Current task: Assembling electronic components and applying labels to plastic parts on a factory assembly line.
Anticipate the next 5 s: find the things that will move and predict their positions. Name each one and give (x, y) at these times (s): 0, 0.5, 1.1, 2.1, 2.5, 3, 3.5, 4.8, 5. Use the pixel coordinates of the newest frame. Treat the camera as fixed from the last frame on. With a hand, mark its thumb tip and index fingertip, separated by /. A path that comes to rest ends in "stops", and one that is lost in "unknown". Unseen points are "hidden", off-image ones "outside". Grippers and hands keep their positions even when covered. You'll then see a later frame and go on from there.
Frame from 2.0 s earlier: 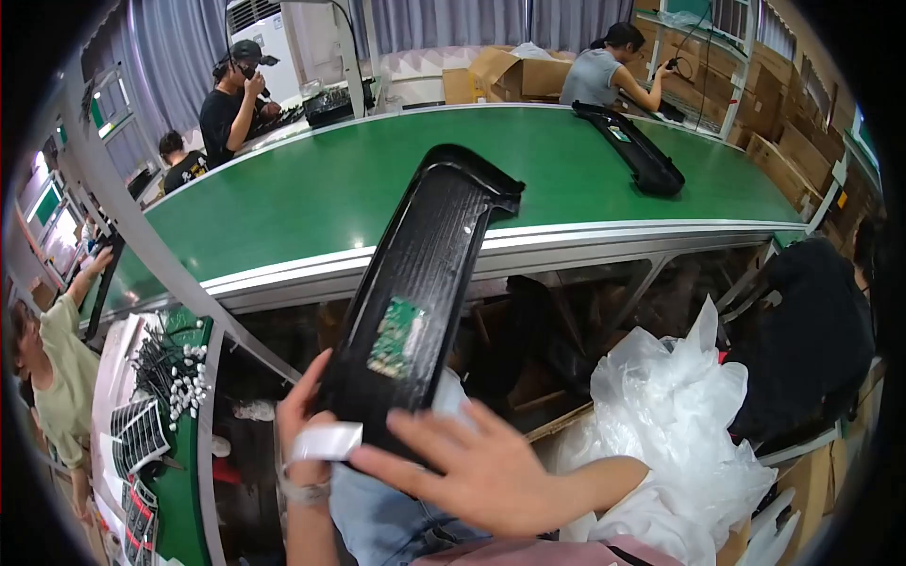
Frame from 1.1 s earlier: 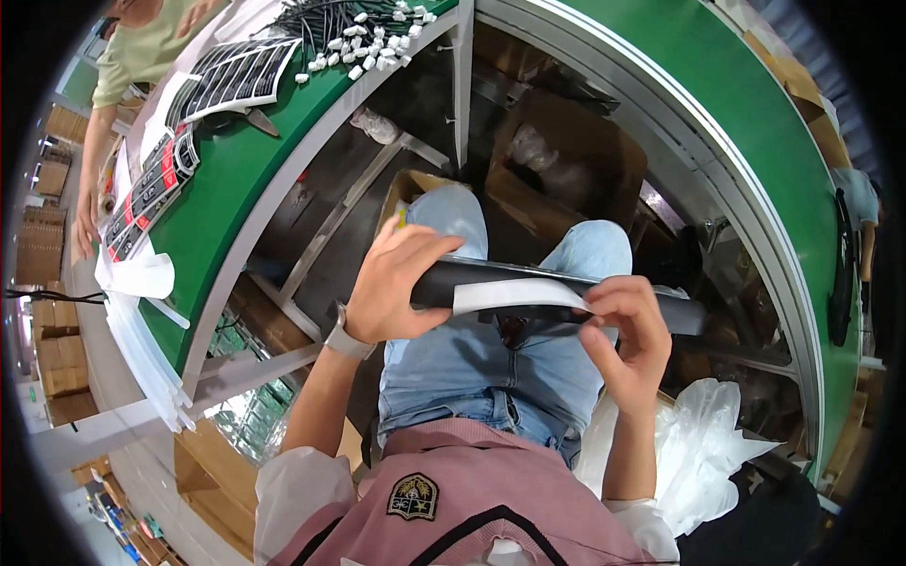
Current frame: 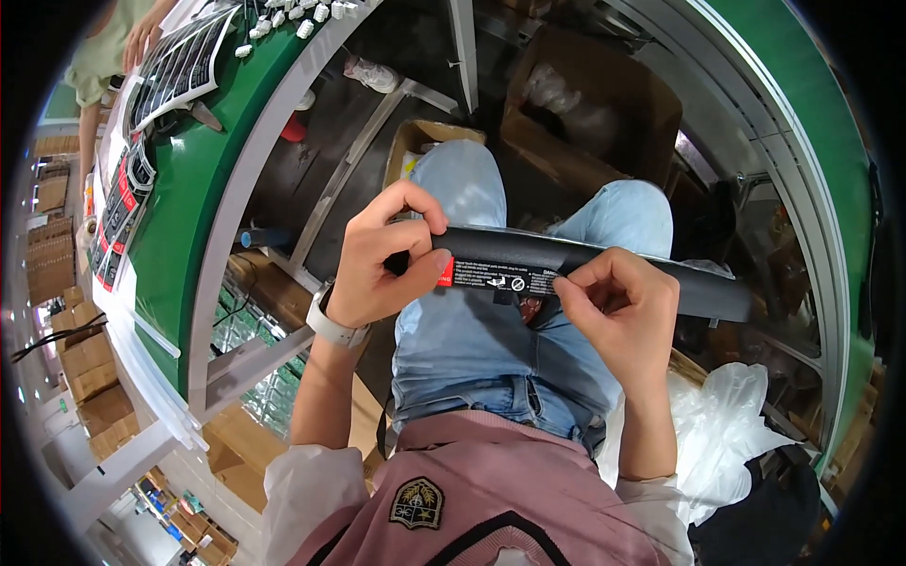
black plastic panel with circuit board: (535, 263) (529, 261) (537, 262) (539, 262) (542, 258) (577, 228) (525, 293) (559, 295) (548, 303)
black and red warning label: (495, 277) (498, 275) (491, 276) (495, 276) (499, 269) (527, 214) hidden hidden hidden
black cable with white connectors: hidden hidden hidden hidden hidden hidden hidden (534, 311) (507, 328)
left hand: (439, 258)/(410, 265) (437, 256)/(401, 264) (434, 257)/(384, 265) (438, 256)/(386, 264) (440, 251)/(390, 259) (472, 215)/(467, 191) (437, 264)/(425, 243) (503, 294)/(493, 300) (496, 311)/(486, 314)
right hand: (561, 283)/(579, 289) (560, 278)/(578, 284) (557, 280)/(572, 285) (562, 282)/(578, 290) (561, 275)/(582, 282) (583, 236)/(576, 194) (396, 2)/outside (548, 322)/(546, 304) (529, 333)/(533, 324)

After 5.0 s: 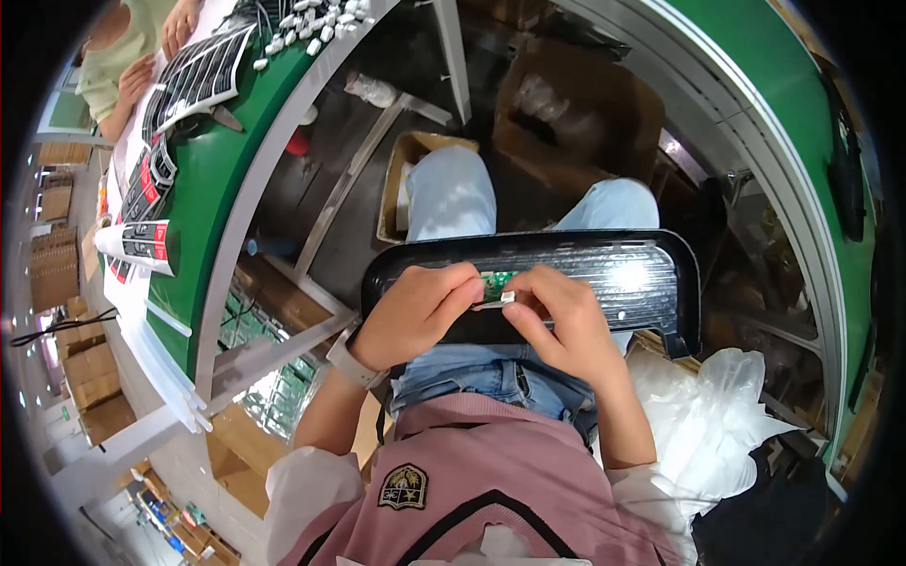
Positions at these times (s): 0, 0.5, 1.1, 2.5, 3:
black plastic panel with circuit board: (531, 283) (522, 288) (526, 285) (200, 69) (226, 47)
black cable with white connectors: (491, 303) (347, 314) (291, 292) (183, 164) (192, 108)
left hand: (480, 287)/(473, 293) (458, 325)/(465, 306) (441, 287)/(444, 278) (154, 137)/(165, 158) (178, 60)/(162, 63)
right hand: (511, 306)/(515, 299) (471, 320)/(485, 323) (506, 279)/(509, 252) unknown

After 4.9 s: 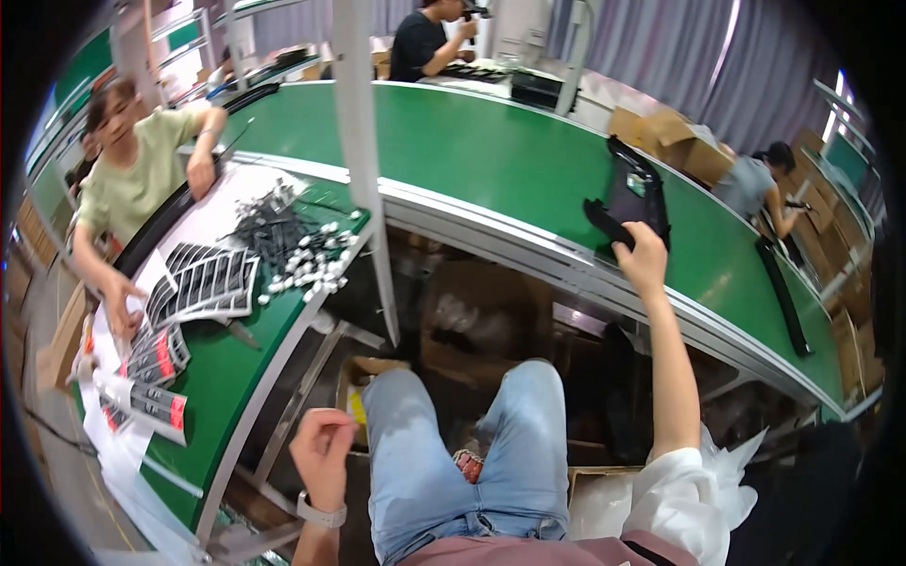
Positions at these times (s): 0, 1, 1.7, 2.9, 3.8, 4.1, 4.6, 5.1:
black plastic panel with circuit board: (633, 198) (485, 453) (483, 441) (483, 441) (483, 441) (483, 441) (488, 442) (496, 446)
black cable with white connectors: hidden hidden (332, 206) (354, 414) (448, 471) (440, 463) (420, 452) (351, 444)
left hand: (352, 429)/(352, 423) (497, 463)/(502, 461) (403, 474)/(412, 469) (257, 345)/(290, 333) (443, 473)/(445, 452) (435, 462)/(434, 454) (422, 449)/(417, 441) (439, 437)/(445, 428)
right hand: (624, 244)/(627, 228) (635, 458)/(639, 456) (355, 225)/(353, 214) (425, 452)/(419, 445) (450, 462)/(457, 463) (443, 459)/(453, 456) (471, 441)/(476, 424) (477, 440)/(481, 424)

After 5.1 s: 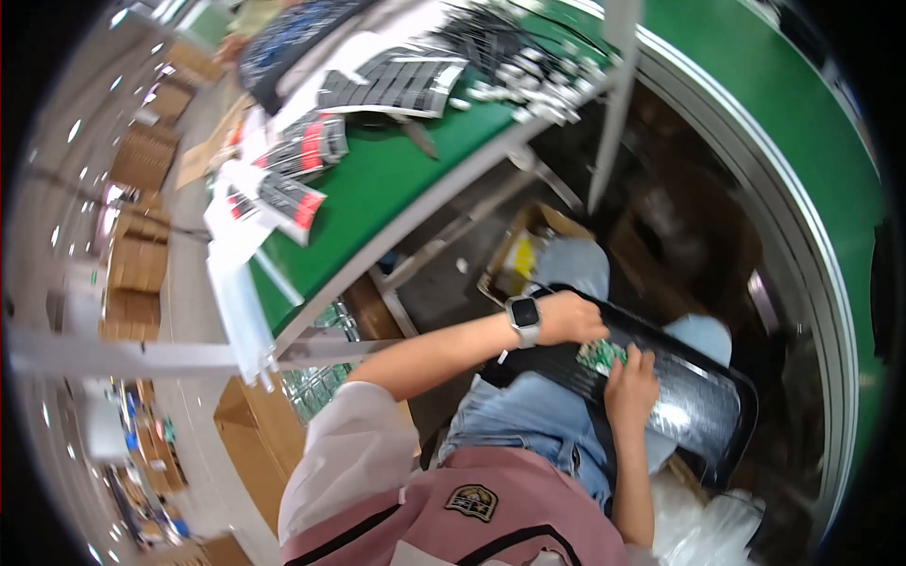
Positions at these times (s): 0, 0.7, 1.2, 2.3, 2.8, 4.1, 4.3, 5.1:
black plastic panel with circuit board: (630, 379) (611, 372) (608, 471) (608, 471) (608, 471) (667, 403) (670, 396) (652, 379)
white label backing sheet: (272, 195) (264, 196) (500, 264) (550, 319) (271, 182) stops
black and red warning label: hidden hidden (466, 353) (522, 378) (657, 264) (610, 409) (615, 394) (588, 394)
black and red warning label: hidden hidden hidden (502, 360) (290, 201) (282, 201) stops
left hand: (585, 335)/(596, 329) (275, 191)/(249, 205) (479, 343)/(474, 259) (537, 297)/(543, 296) (248, 178)/(247, 180) (569, 367)/(578, 362) (569, 379)/(567, 381) (547, 365)/(531, 372)
right hand: (616, 359)/(630, 345) (618, 354)/(624, 333) (522, 319)/(502, 290) (569, 318)/(573, 304) (708, 303)/(715, 297) (681, 421)/(686, 418) (664, 409)/(669, 409) (632, 404)/(643, 412)

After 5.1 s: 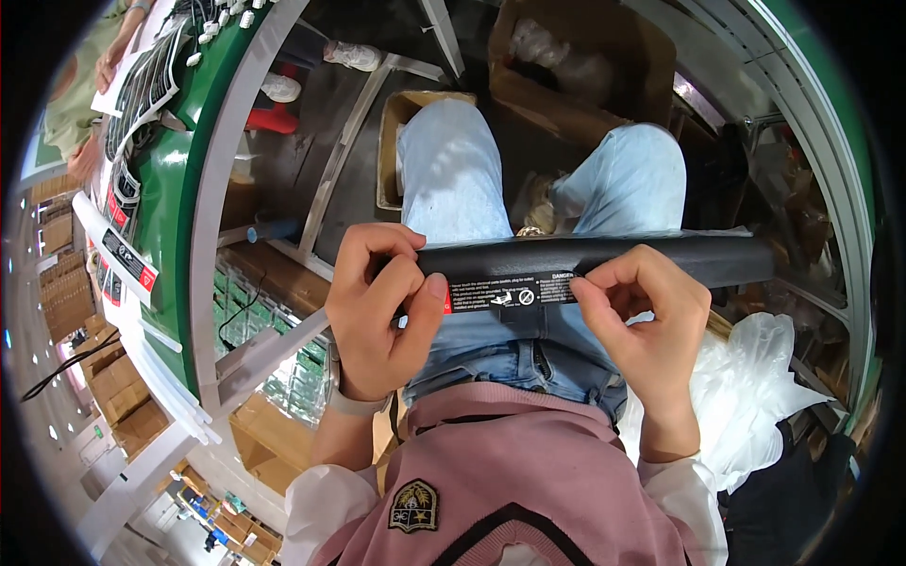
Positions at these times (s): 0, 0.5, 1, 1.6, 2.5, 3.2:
black plastic panel with circuit board: (559, 269) (541, 267) (569, 274) (548, 265) (187, 65) (67, 121)
black and red warning label: (507, 293) (498, 298) (498, 301) (496, 266) hidden hidden
left hand: (434, 278)/(415, 297) (431, 280)/(394, 311) (434, 286)/(375, 317) (434, 255)/(407, 262) (152, 194)/(156, 177) (433, 418)/(418, 265)
right hand: (580, 283)/(599, 289) (578, 287)/(599, 294) (575, 290)/(591, 298) (588, 281)/(568, 243) (668, 200)/(670, 187) (833, 131)/(843, 127)

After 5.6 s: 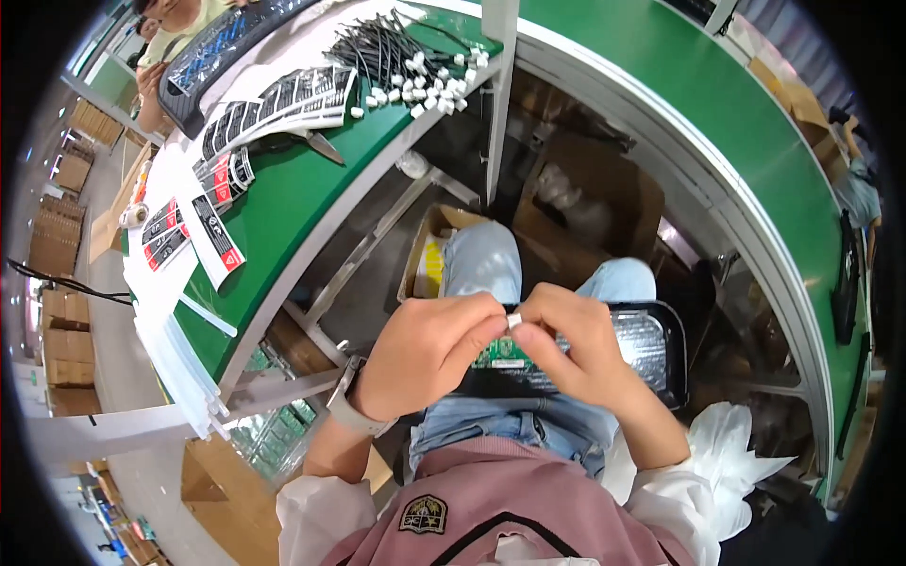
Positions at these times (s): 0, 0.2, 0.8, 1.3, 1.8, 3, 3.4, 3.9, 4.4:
white label backing sheet: (208, 226) (208, 226) (208, 226) (208, 226) (201, 211) (427, 249) (415, 264) (173, 246) (171, 293)
black plastic panel with circuit board: (552, 351) (552, 351) (536, 350) (531, 360) (511, 360) (520, 366) (520, 366) (520, 366) (528, 357)
black cable with white connectors: (510, 323) (497, 354) (365, 331) (409, 304) (390, 335) (390, 335) (390, 335) (390, 335) (425, 339)
black and red warning label: (217, 232) (217, 232) (217, 232) (217, 232) (226, 230) (439, 305) (438, 313) (530, 205) (568, 252)
left hand: (497, 326)/(491, 323) (491, 360)/(503, 337) (456, 351)/(455, 351) (485, 359)/(492, 344) (199, 221)/(171, 234) (429, 290)/(419, 236) (412, 266)/(419, 234) (179, 259)/(147, 260) (403, 277)/(387, 250)
right hand: (515, 336)/(520, 327) (500, 346)/(512, 352) (526, 348)/(530, 333) (528, 352)/(529, 333) (517, 331)/(514, 319) (452, 268)/(448, 237) (447, 268)/(444, 242) (592, 235)/(599, 226) (598, 309)/(596, 266)

